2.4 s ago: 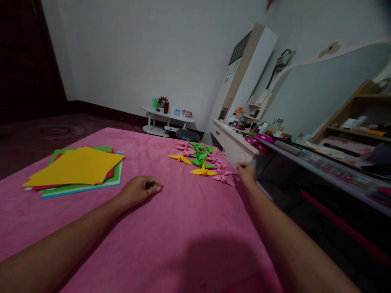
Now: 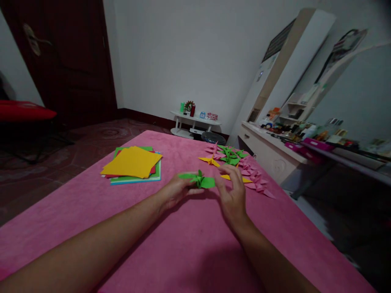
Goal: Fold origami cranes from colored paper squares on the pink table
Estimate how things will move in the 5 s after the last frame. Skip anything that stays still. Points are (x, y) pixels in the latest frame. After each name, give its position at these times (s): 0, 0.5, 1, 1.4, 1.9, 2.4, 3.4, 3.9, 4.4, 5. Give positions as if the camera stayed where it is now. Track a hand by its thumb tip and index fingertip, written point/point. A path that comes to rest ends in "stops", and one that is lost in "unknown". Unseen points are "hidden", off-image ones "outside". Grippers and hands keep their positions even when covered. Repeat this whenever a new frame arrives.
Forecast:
green origami crane: (199, 180) (202, 186) (207, 185) (209, 186) (206, 181) (204, 184) (214, 182) (218, 181) (252, 149) (248, 153)
left hand: (201, 180)/(204, 176) (203, 184)/(202, 186) (202, 180)/(204, 188) (205, 181)/(203, 189) (203, 181)/(206, 180) (204, 183)/(203, 178) (207, 184)/(208, 173) (214, 181)/(212, 180) (197, 179)/(197, 183) (226, 184)/(227, 176)
right hand: (216, 179)/(215, 173) (208, 187)/(207, 190) (214, 182)/(217, 191) (214, 181)/(214, 188) (216, 179)/(216, 184) (211, 184)/(211, 188) (221, 180)/(220, 178) (223, 179)/(222, 177) (260, 160)/(264, 159) (256, 159)/(260, 158)

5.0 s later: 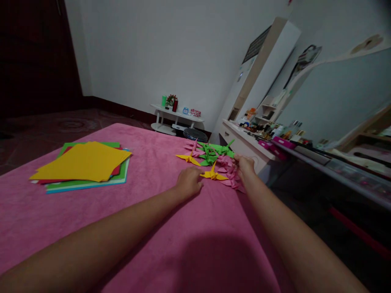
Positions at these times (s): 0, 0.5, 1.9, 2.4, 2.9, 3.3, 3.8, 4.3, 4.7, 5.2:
green origami crane: (225, 150) (224, 150) (210, 167) (208, 169) (212, 171) stops
yellow paper sheet: (86, 161) (86, 161) (86, 161) (86, 161) (86, 161) (86, 161) (86, 161) (87, 153) (90, 155) (90, 157)
left hand: (202, 183)/(204, 174) (206, 180)/(204, 183) (210, 191)/(207, 191) (209, 191)/(207, 191) unknown
right hand: (233, 156)/(235, 155) (233, 156)/(234, 155) (220, 175)/(214, 173) (219, 174)/(211, 171) (231, 180)/(223, 176) (236, 184)/(228, 176) (169, 211)/(159, 200) (166, 203)/(158, 202) stops

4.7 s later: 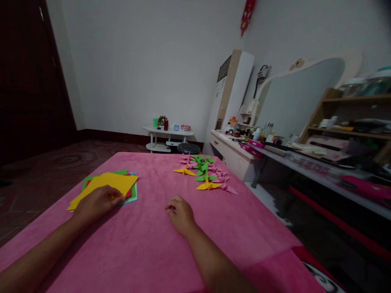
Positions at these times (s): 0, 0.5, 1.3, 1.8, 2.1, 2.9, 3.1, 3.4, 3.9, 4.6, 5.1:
yellow paper sheet: (107, 184) (107, 185) (107, 186) (109, 187) (132, 199) (166, 224) (171, 216) (170, 239) (171, 220) (167, 220) (168, 220)
left hand: (124, 197)/(120, 196) (122, 198)/(118, 200) (119, 201)/(117, 201) (116, 195)/(115, 199) (152, 210)/(155, 212) (155, 222)/(166, 217) (156, 222)/(166, 216) (146, 247)/(161, 243) (156, 224)/(148, 237) (155, 222)/(145, 226) (155, 224)/(148, 226)
right hand: (171, 211)/(165, 210) (170, 211)/(165, 211) (170, 211)/(165, 211) (169, 209)/(164, 210) (167, 213)/(160, 197) (194, 230)/(182, 233) (194, 234)/(183, 238) (191, 245)/(179, 243) (184, 221)/(183, 224) (184, 217)/(190, 218) (183, 217)/(188, 216)

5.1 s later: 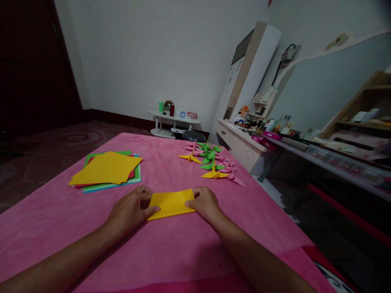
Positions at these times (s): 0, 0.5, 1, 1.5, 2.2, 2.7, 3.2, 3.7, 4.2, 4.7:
yellow paper sheet: (172, 203) (170, 186) (170, 189) (172, 190) (171, 186) (173, 188) stops
left hand: (158, 207)/(151, 208) (163, 186)/(162, 188) (162, 189)/(165, 186) (161, 184)/(160, 192) (156, 181)/(157, 187) (157, 182)/(157, 183) stops
right hand: (187, 203)/(194, 202) (184, 183)/(182, 184) (184, 192)/(184, 190) (190, 183)/(186, 184) (192, 182)/(191, 181) (192, 183)/(195, 183) (193, 182)/(196, 183) (194, 182)/(198, 182) (194, 182)/(199, 179) (194, 181)/(199, 179)

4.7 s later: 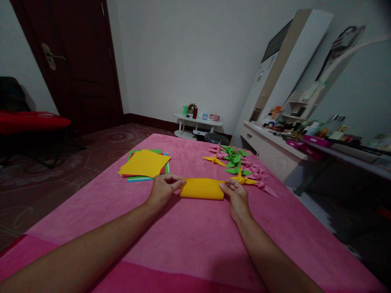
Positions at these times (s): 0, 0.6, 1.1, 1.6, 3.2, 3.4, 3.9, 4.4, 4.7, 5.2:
yellow paper sheet: (202, 189) (199, 188) (201, 189) (200, 199) stops
yellow origami crane: (241, 179) (241, 179) (241, 179) (241, 179) (241, 179) (240, 179) (242, 163) (242, 163) (251, 161) (262, 155)
left hand: (186, 182)/(185, 181) (183, 179)/(183, 173) (184, 192)/(189, 193) (186, 209)/(184, 212) (196, 203)/(195, 188) stops
right hand: (221, 184)/(226, 182) (218, 185)/(218, 180) (223, 195)/(218, 198) (221, 210)/(214, 214) (246, 182)/(252, 178) (245, 181)/(249, 181) (251, 174)/(250, 171) (254, 169)/(254, 166) (260, 168)/(257, 166) (259, 169)/(262, 167)

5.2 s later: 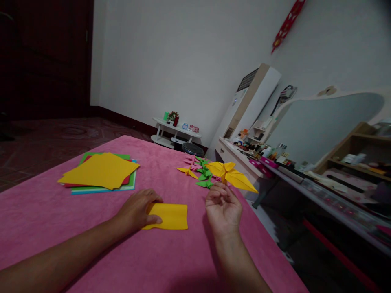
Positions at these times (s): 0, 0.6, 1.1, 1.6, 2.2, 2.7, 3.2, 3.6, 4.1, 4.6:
yellow paper sheet: (167, 216) (167, 216) (167, 216) (167, 216) (167, 216) (167, 216) (164, 215) (165, 216) (165, 202) (168, 202)
yellow origami crane: (227, 173) (211, 178) (211, 189) (210, 190) (209, 194) stops
left hand: (159, 220)/(161, 204) (159, 219)/(161, 205) (159, 219)/(160, 206) (159, 220)/(161, 206) (160, 220)/(160, 207) (160, 219)/(161, 205) (160, 219)/(162, 199) (159, 220)/(162, 199) (159, 197)/(156, 186) (155, 193)/(156, 185)
right hand: (225, 186)/(227, 185) (216, 193)/(216, 194) (214, 196)/(214, 200) (214, 196)/(215, 199) (214, 198)/(215, 200) (222, 197)/(220, 191) (170, 213)/(173, 202) (172, 215)/(174, 207) (184, 200)/(184, 195) (189, 199)/(189, 193)

